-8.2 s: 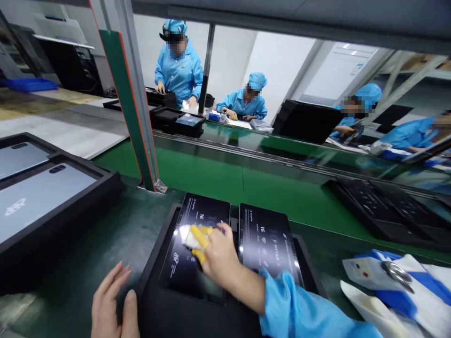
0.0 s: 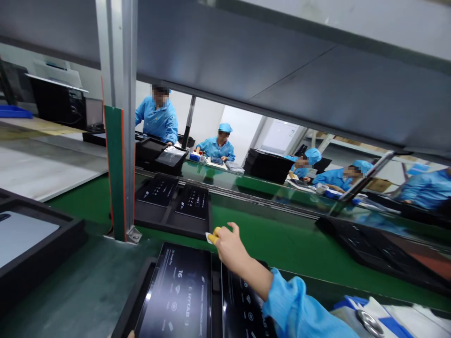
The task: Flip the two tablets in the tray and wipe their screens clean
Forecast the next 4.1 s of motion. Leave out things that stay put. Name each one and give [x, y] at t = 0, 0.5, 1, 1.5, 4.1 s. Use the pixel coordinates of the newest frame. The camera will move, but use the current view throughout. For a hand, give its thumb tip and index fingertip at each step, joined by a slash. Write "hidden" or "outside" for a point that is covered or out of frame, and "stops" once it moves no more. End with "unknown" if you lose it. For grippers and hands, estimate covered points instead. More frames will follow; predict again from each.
white wiping cloth: [209, 238] [161, 250] [148, 310] outside [260, 311]
right hand: [219, 241]/[209, 241] [163, 259]/[162, 264] [150, 324]/[147, 327] outside [271, 333]/[264, 296]

